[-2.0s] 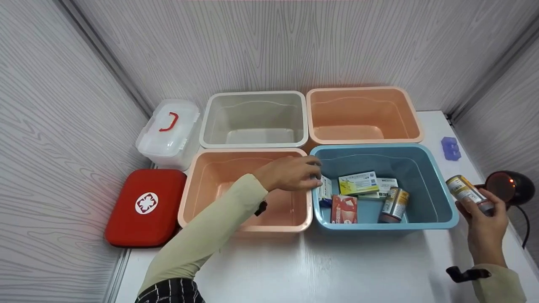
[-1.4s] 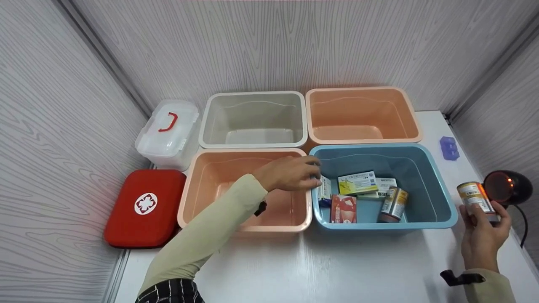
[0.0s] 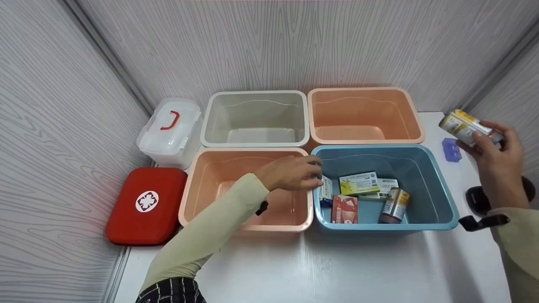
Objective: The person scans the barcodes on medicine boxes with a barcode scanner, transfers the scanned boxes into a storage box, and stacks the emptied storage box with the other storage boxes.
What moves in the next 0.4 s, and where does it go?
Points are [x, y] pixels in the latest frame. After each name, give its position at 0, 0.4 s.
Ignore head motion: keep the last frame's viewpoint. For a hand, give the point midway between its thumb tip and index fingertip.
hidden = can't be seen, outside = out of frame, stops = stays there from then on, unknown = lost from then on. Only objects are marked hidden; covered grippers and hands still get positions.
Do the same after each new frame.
medicine bottle with yellow and white label: [469, 129] [394, 100]
right hand: [470, 124] [395, 93]

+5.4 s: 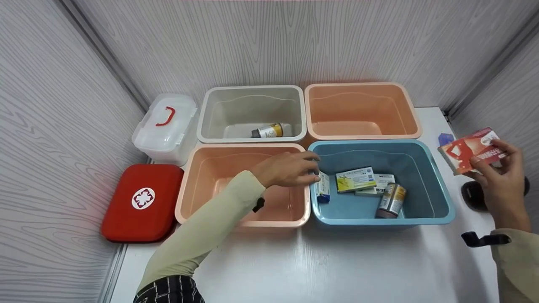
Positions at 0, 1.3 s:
red medicine box: [472, 151] [486, 126]
right hand: [476, 146] [494, 122]

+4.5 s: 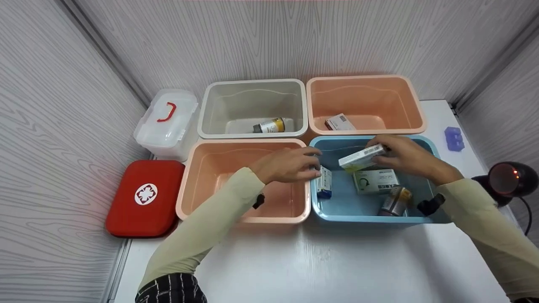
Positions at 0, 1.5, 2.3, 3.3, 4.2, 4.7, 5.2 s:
yellow and white medicine box: [361, 158] [472, 153] [462, 169] [403, 101] [361, 124] stops
blue and white medicine box: [324, 183] [324, 183] [324, 183] [324, 183] [324, 183] [324, 183] [330, 198]
right hand: [365, 153] [477, 154] [462, 165] [411, 99] [366, 129] [327, 171] [323, 185]

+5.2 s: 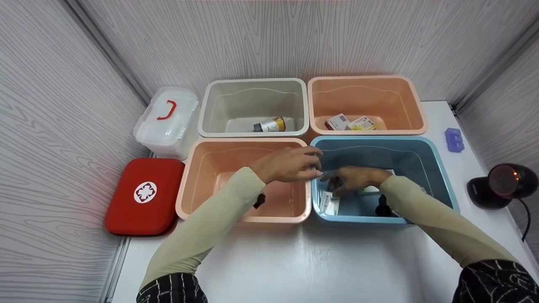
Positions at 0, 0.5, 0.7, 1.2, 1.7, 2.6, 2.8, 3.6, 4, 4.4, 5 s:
blue and white medicine box: [330, 199] [332, 199] [334, 198] [362, 159] [395, 144] [434, 148] [451, 148] [473, 173] [471, 180] [470, 181] [467, 175]
right hand: [323, 185] [324, 190] [328, 190] [359, 155] [396, 141] [432, 143] [449, 142] [474, 167] [473, 175] [470, 175] [467, 169]

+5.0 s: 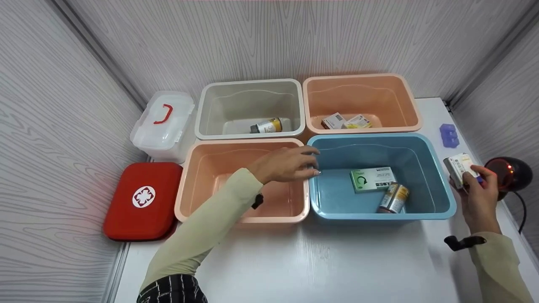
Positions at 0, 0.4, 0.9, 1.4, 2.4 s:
blue and white medicine box: [462, 170] [472, 170] [467, 176] [474, 164] [374, 100]
right hand: [463, 164] [474, 166] [465, 172] [473, 160] [388, 91]

